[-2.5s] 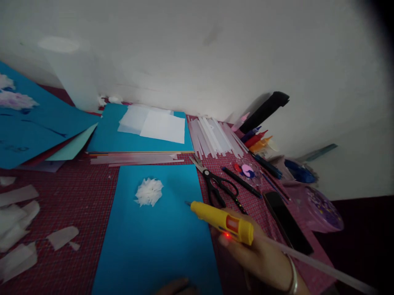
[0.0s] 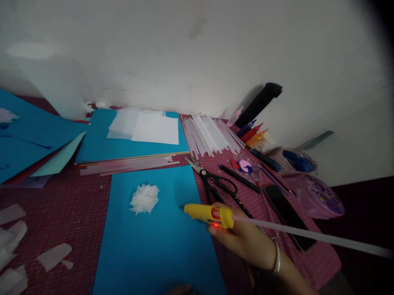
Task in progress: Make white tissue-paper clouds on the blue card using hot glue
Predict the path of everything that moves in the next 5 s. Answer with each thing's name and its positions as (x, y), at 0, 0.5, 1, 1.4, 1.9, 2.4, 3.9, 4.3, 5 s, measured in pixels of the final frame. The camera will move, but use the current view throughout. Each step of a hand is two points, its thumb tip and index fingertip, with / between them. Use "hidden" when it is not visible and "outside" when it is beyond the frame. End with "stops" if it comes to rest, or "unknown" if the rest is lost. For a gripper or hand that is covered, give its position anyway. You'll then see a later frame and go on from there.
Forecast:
yellow hot glue gun: (211, 216) (211, 216) (228, 232) (219, 240) (208, 233) (207, 224) (213, 246) (212, 246) outside
right hand: (209, 228)/(204, 223) (209, 228)/(206, 226) (221, 250)/(219, 245) (213, 261)/(213, 241) (200, 253)/(201, 229) (200, 241)/(200, 222) (206, 263)/(205, 251) (207, 264)/(206, 254) outside

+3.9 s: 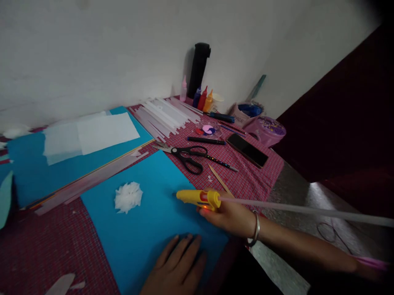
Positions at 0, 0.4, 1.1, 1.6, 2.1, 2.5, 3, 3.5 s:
yellow hot glue gun: (201, 198) (200, 199) (223, 219) (222, 222) (225, 224) (228, 226) (232, 229) (232, 226)
left hand: (203, 277)/(205, 255) (202, 278)/(204, 255) (204, 282)/(206, 256) (203, 280)/(206, 256) (203, 282)/(206, 257) (202, 280)/(206, 256) (195, 276)/(206, 257) (195, 276)/(206, 257)
right hand: (200, 211)/(197, 205) (200, 212)/(198, 206) (222, 233)/(222, 229) (223, 236)/(223, 231) (226, 240)/(224, 234) (229, 242)/(227, 236) (233, 244)/(229, 238) (232, 240)/(229, 235)

